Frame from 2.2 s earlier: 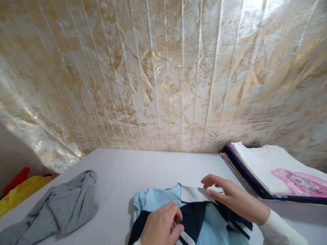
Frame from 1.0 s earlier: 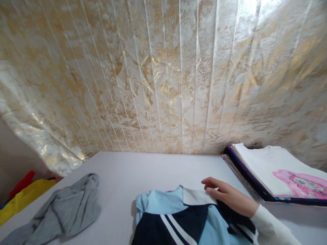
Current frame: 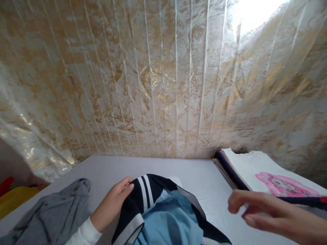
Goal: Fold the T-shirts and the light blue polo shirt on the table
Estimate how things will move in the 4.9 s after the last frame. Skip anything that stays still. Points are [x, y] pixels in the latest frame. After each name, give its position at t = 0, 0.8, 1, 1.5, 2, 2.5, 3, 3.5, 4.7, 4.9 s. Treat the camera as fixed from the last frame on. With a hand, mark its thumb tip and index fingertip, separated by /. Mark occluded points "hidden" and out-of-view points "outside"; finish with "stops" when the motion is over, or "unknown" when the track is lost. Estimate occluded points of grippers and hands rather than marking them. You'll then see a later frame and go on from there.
light blue polo shirt with navy sleeves: [169, 218] [165, 206] [167, 223] [171, 224] [165, 212] [167, 219] [162, 208] [163, 213] [173, 206] [174, 206]
left hand: [138, 183]/[137, 190] [104, 155]/[109, 152] [113, 186]/[123, 179] [156, 209]/[163, 206] [150, 176]/[152, 179] [132, 203]/[135, 195] [130, 174]/[129, 179] [167, 179]/[170, 174] [189, 185]/[195, 176] [186, 182]/[190, 172]
right hand: [232, 216]/[232, 219] [222, 189]/[214, 184] [234, 221]/[219, 217] [191, 216]/[177, 203] [193, 185]/[191, 185] [206, 208]/[201, 202] [206, 180]/[205, 179] [202, 191]/[197, 185] [210, 199]/[203, 195] [216, 203]/[204, 196]

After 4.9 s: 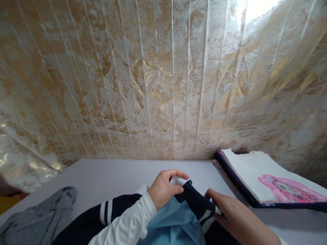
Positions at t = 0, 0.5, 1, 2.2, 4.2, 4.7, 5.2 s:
light blue polo shirt with navy sleeves: [171, 223] [173, 228] [158, 225] [183, 184] [168, 237] [168, 219] [167, 212]
left hand: [184, 191]/[189, 179] [193, 191]/[188, 174] [152, 187]/[153, 180] unknown
right hand: [218, 214]/[204, 206] [198, 195]/[196, 198] [195, 186]/[191, 184] [211, 107]/[207, 108] unknown

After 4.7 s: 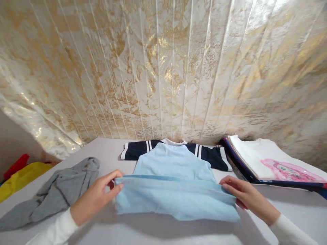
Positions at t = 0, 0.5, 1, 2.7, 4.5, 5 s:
light blue polo shirt with navy sleeves: [176, 182] [174, 181] [173, 179] [173, 179] [178, 145] [175, 158]
right hand: [221, 185]/[221, 191] [214, 184]/[212, 186] [205, 176]/[205, 177] [223, 198]/[226, 198] unknown

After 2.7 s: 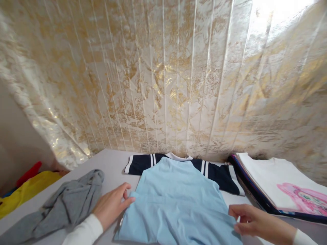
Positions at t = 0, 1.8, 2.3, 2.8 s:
light blue polo shirt with navy sleeves: [178, 201] [183, 163] [179, 178] [170, 208]
left hand: [128, 198]/[128, 195] [129, 72]/[130, 80] unknown

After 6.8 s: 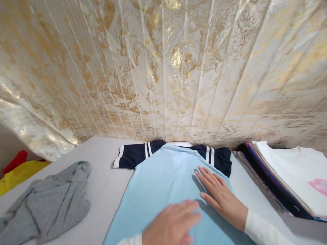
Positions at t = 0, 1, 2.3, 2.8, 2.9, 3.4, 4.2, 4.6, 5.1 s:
light blue polo shirt with navy sleeves: [171, 197] [171, 197] [171, 197] [171, 197] [171, 197] [174, 192] [176, 191] [182, 188] [185, 192]
left hand: [194, 244]/[203, 223] [149, 244]/[157, 210] outside unknown
right hand: [199, 195]/[194, 174] outside/[227, 227] outside unknown

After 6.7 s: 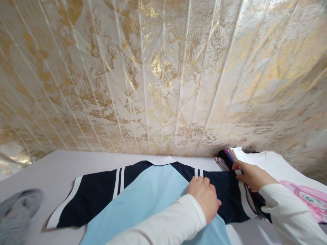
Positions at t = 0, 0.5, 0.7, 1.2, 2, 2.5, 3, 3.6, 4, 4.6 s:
light blue polo shirt with navy sleeves: [156, 208] [156, 206] [155, 206] [161, 212] [161, 212] [161, 212] [161, 212] [154, 206] [158, 209] [161, 213]
left hand: [219, 199]/[210, 189] [225, 207]/[216, 185] [227, 209]/[216, 186] [229, 192]/[226, 189] [231, 192]/[230, 193] [198, 162]/[198, 164] unknown
right hand: [240, 175]/[234, 171] [229, 185]/[228, 178] [232, 179]/[224, 170] unknown

